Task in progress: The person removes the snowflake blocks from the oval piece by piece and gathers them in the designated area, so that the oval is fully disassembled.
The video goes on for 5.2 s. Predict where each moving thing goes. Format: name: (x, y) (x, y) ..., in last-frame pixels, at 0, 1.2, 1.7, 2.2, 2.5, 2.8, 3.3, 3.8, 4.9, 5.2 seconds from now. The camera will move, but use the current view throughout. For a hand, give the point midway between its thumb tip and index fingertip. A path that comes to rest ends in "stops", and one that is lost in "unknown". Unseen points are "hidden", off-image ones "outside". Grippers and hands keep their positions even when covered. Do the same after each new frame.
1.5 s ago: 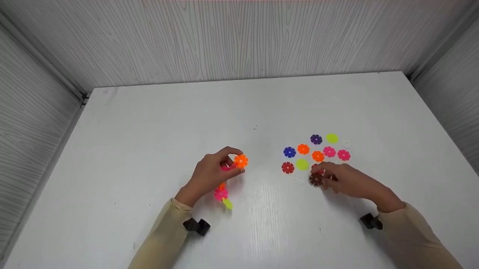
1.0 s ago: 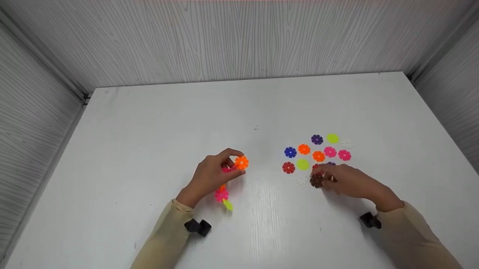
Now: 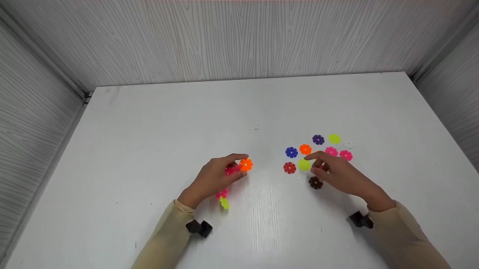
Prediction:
orange snowflake block: (245, 164) (255, 173) (259, 175) (262, 176) (262, 176) (263, 177) (264, 174) (265, 176) (276, 169) (310, 162)
pink snowflake block: (236, 168) (244, 174) (249, 176) (252, 173) (252, 173) (253, 174) (253, 172) (255, 173) (264, 165) (239, 161)
pink snowflake block: (229, 171) (236, 175) (240, 177) hidden hidden hidden hidden hidden hidden (233, 183)
pink snowflake block: (222, 194) hidden hidden (231, 199) (230, 204) stops
yellow snowflake block: (224, 203) (221, 204) (224, 206) (232, 210) (233, 215) stops
left hand: (244, 164) (247, 172) (251, 173) (252, 176) (252, 175) (252, 176) (253, 173) (253, 173) (262, 163) unknown
right hand: (305, 163) (257, 175) (256, 174) (256, 175) (256, 175) (257, 177) (258, 172) (259, 176) (271, 169) unknown

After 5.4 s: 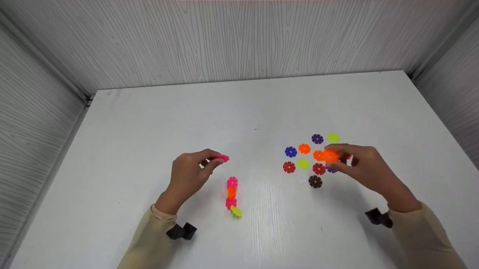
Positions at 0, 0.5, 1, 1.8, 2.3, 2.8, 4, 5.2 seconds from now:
orange snowflake block: (331, 155) (338, 163) (335, 172) (332, 183) stops
pink snowflake block: (222, 158) (244, 161) (274, 166) (293, 182) (292, 186) stops
pink snowflake block: (232, 182) (232, 182) (232, 182) (232, 182) (232, 182) (232, 182) (232, 182) (264, 183)
orange snowflake block: (231, 193) (231, 193) (231, 193) (231, 193) (231, 193) (231, 193) (231, 193) (255, 187)
pink snowflake block: (231, 203) (231, 203) (231, 203) (231, 203) (231, 203) (231, 203) (231, 203) (245, 190)
left hand: (223, 157) (242, 159) (273, 162) (288, 178) (285, 179) (280, 174) (228, 178) (254, 182)
right hand: (320, 157) (332, 163) (328, 172) (328, 179) (327, 180) (328, 177) (280, 171) (262, 179)

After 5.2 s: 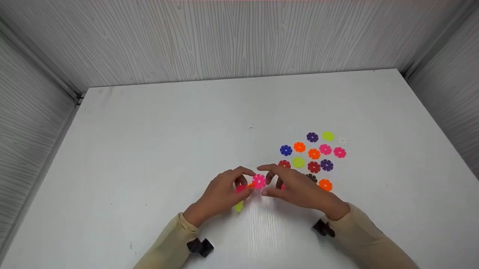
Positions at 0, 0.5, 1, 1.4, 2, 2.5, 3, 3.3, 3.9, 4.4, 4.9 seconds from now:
pink snowflake block: (259, 182) (263, 184) (266, 183) (272, 181) (307, 159) (336, 160) (349, 157) (346, 161) (342, 166) stops
orange snowflake block: (250, 187) (254, 187) (256, 186) (261, 184) (249, 175) (237, 180) (234, 181) (234, 185) (233, 181) (234, 185) (235, 185)
pink snowflake block: (240, 189) (243, 188) (243, 187) (248, 186) (235, 178) (223, 181) (221, 181) (223, 183) stops
yellow snowflake block: (239, 206) (239, 206) (238, 206) (236, 203) (231, 198) (218, 197) (214, 198) (215, 199) (216, 191) (216, 185) (216, 184)
left hand: (249, 181) (251, 185) (254, 184) (259, 182) (248, 174) (235, 178) (232, 180) (232, 184) (229, 179) (229, 181) (232, 182)
right hand: (258, 178) (256, 181) (260, 182) (266, 182) (298, 164) (330, 159) (343, 154) (344, 158) (339, 162) (337, 162) (336, 157)

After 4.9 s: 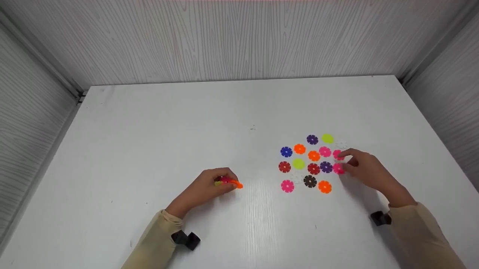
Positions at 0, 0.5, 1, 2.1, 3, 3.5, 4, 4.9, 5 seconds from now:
orange snowflake block: (237, 184) (245, 184) (262, 186) (273, 184) (279, 179) (281, 176) (365, 149) (347, 165) (345, 166)
pink snowflake block: (226, 180) (235, 181) (250, 184) (261, 181) (267, 179) (268, 175) (225, 167) (247, 176) (246, 176)
yellow snowflake block: (218, 183) (226, 184) (244, 189) (253, 187) (258, 183) (259, 181) (217, 174) (237, 180) (237, 180)
left hand: (233, 182) (242, 182) (254, 183) (262, 180) (268, 178) (268, 174) (229, 166) (246, 174) (245, 175)
right hand: (335, 160) (317, 160) (293, 169) (272, 184) (280, 179) (282, 176) (359, 150) (345, 161) (344, 163)

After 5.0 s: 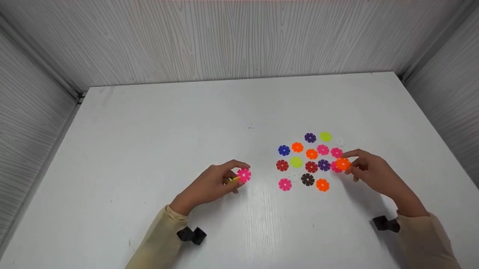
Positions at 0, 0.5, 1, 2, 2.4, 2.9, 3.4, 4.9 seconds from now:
orange snowflake block: (342, 164) (338, 172) (335, 178) (330, 178) stops
pink snowflake block: (244, 175) (243, 176) (245, 178) (250, 182) (256, 185) (271, 183) (283, 184) (321, 173)
yellow snowflake block: (234, 179) (234, 181) (236, 181) (239, 182) (245, 180) (261, 179) (271, 182) (256, 170)
left hand: (243, 174) (243, 174) (243, 176) (242, 182) (244, 182) (258, 180) (267, 184) (256, 167)
right hand: (342, 160) (337, 168) (335, 173) (332, 163) (324, 166) (300, 175) (276, 182) (314, 172)

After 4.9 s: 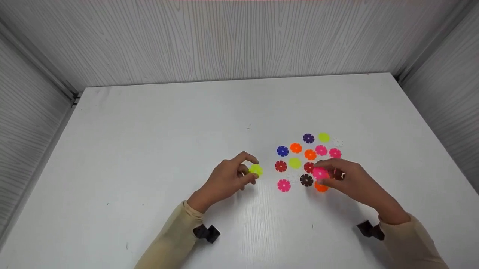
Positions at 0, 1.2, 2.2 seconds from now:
pink snowflake block: (320, 174) (312, 195) hidden
yellow snowflake block: (255, 171) (293, 195) hidden
left hand: (255, 168) (289, 191) unknown
right hand: (313, 173) (305, 196) unknown

